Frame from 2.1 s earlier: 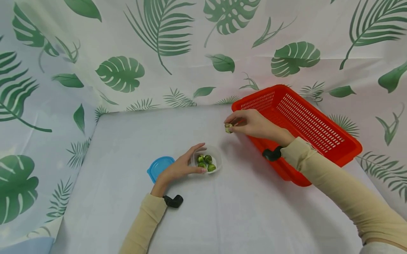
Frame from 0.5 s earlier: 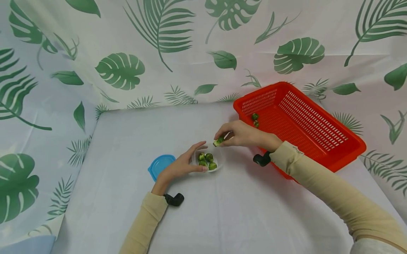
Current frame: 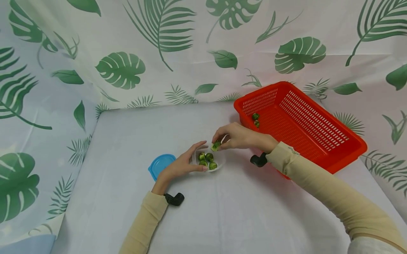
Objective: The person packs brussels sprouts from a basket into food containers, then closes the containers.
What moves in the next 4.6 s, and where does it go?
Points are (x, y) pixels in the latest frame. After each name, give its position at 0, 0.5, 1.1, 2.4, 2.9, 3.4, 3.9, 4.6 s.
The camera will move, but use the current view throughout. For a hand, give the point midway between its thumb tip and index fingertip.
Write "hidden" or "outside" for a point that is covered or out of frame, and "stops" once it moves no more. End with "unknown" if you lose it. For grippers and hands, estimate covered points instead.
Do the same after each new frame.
green brussels sprout: (216, 146) (212, 151) (208, 156) stops
right hand: (223, 147) (219, 151) (214, 156) (212, 161) (211, 162) (212, 160) (213, 160) (213, 155)

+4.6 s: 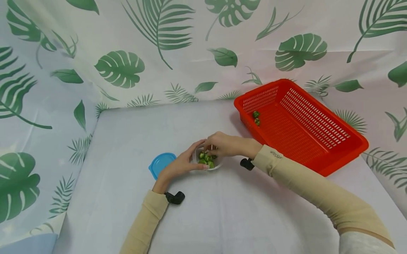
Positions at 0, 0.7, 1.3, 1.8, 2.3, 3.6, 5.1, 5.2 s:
right hand: (213, 154) (218, 145) (229, 136) (240, 126) (250, 120) (264, 120) (267, 116) (268, 116)

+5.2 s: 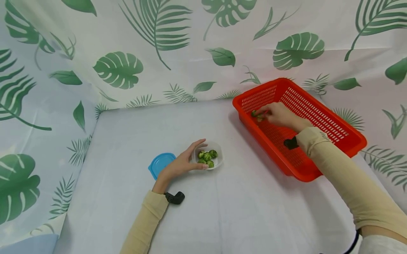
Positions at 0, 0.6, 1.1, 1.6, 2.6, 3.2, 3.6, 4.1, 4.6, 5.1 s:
green brussels sprout: (260, 117) (261, 113) (258, 109) (249, 113) (235, 125) (224, 139) (218, 149) (214, 156) stops
right hand: (266, 116) (268, 112) (265, 107) (256, 111) (242, 124) (230, 140) (224, 149) (219, 157) stops

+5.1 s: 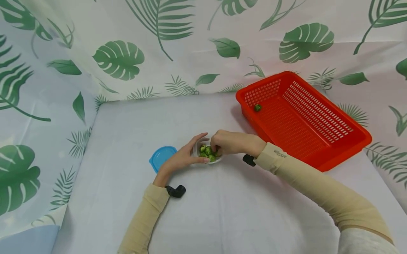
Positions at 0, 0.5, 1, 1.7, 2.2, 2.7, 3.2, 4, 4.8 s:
right hand: (222, 154) (222, 154) (222, 153) (229, 143) (243, 128) (260, 116) (264, 116) (266, 117) (264, 121)

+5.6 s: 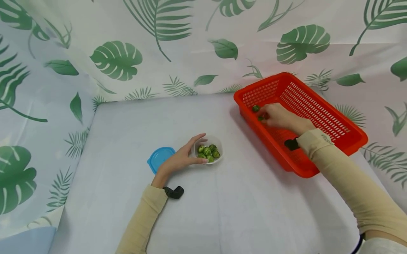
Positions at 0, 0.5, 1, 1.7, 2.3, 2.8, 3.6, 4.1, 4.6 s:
green brussels sprout: (262, 117) (264, 114) (262, 108) (256, 109) (244, 114) (233, 122) (218, 132) (212, 136) (208, 140)
right hand: (265, 119) (268, 115) (267, 109) (262, 108) (250, 115) (240, 123) (225, 131) (219, 136) (215, 141)

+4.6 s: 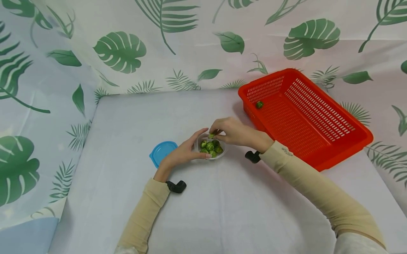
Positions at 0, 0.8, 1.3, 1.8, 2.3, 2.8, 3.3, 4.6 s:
right hand: (219, 137) (216, 139) (218, 141) (219, 142) (218, 142) (219, 140) (226, 132) (253, 111)

